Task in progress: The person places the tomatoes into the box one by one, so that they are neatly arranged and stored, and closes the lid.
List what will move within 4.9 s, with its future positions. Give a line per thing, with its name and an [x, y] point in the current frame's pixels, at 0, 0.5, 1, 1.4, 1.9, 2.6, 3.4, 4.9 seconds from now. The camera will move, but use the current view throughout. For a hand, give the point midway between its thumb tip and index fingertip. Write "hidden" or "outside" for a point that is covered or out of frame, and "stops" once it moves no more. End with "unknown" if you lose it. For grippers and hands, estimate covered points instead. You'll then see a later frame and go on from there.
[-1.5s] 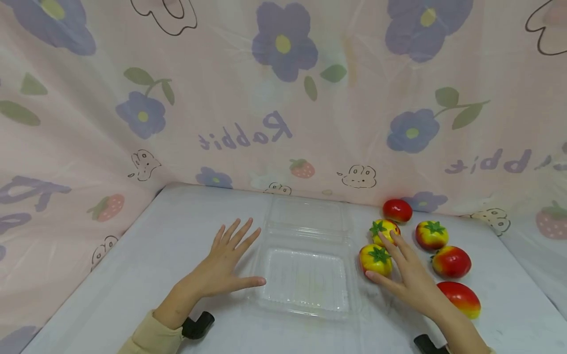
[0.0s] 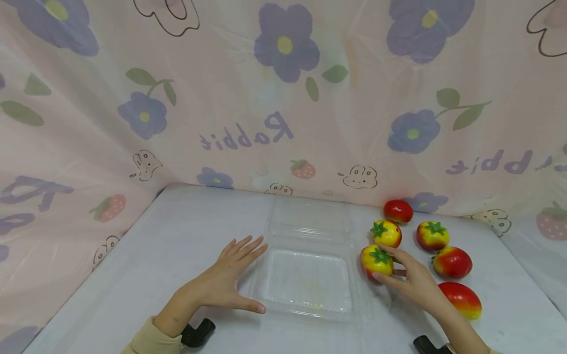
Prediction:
yellow-red tomato with green stem: [377, 263] [384, 256] [379, 244] [363, 238] [345, 236] [327, 235] [311, 240] [295, 255]
right hand: [378, 262] [388, 257] [384, 244] [368, 238] [348, 237] [329, 236] [312, 242] [298, 255]

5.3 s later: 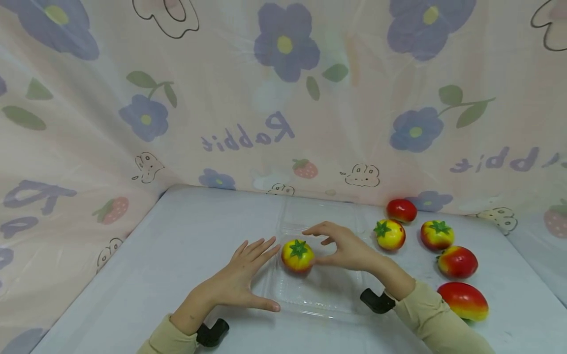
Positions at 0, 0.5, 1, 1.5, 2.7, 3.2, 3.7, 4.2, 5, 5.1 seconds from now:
right hand: [310, 249] [322, 240] [343, 234] [367, 234] [386, 237] [386, 237] [386, 238] [389, 238] [394, 235] [394, 234]

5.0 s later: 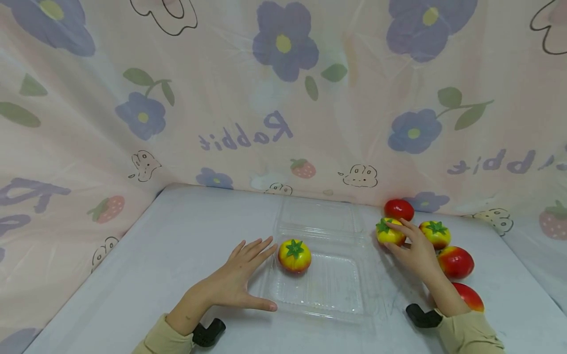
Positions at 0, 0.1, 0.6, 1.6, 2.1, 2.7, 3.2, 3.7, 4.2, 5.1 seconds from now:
yellow-red tomato with green stem: [390, 232] [391, 232] [395, 227] [376, 230] [360, 239] [346, 247] [334, 253] [329, 257] [327, 258] [332, 262]
right hand: [391, 236] [391, 235] [396, 230] [380, 234] [364, 244] [349, 251] [337, 258] [330, 262] [327, 264] [334, 265]

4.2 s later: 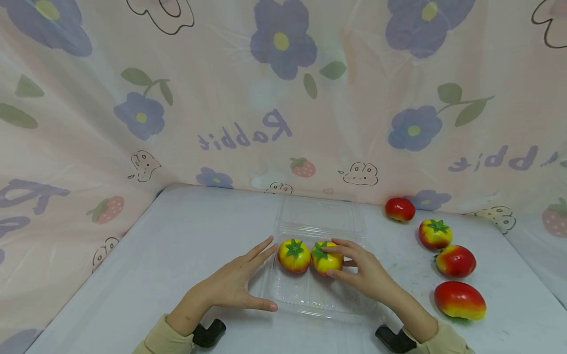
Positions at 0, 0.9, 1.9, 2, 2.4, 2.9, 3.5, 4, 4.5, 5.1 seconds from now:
right hand: [327, 263] [334, 264] [356, 263] [359, 263] [375, 263] [393, 267] [407, 273] [415, 276] [426, 281] [440, 285]

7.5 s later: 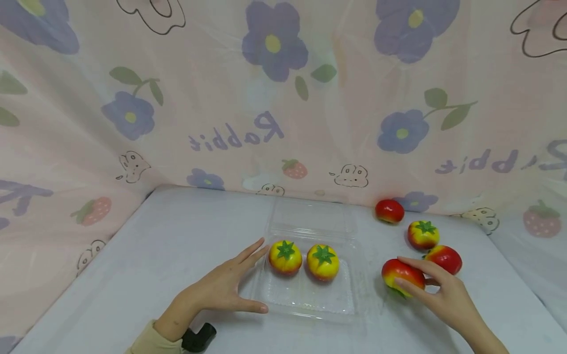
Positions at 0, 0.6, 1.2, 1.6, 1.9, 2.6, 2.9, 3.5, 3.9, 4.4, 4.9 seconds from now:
red-yellow tomato: [403, 277] [393, 266] [385, 255] [372, 251] [364, 250] [351, 247] [343, 250] [342, 252] [340, 254] [334, 260] [334, 260]
right hand: [403, 273] [393, 259] [386, 249] [374, 244] [365, 244] [352, 240] [349, 245] [351, 251] [360, 248] [378, 253] [395, 254]

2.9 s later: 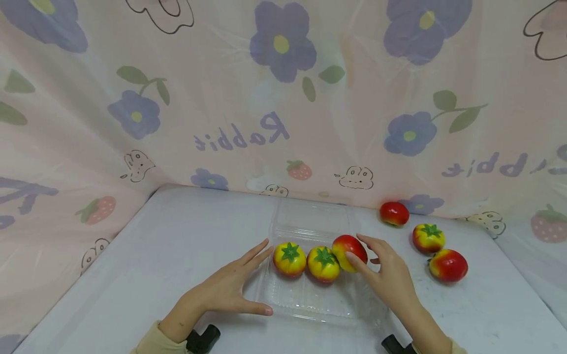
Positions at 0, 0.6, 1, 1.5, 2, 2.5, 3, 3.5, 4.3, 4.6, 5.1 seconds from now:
red-yellow tomato: [349, 253] [348, 255] [346, 256] [339, 263] stops
right hand: [355, 247] [356, 253] [366, 251] [384, 256] [401, 258] [413, 262] [432, 266] [440, 267] [446, 268] stops

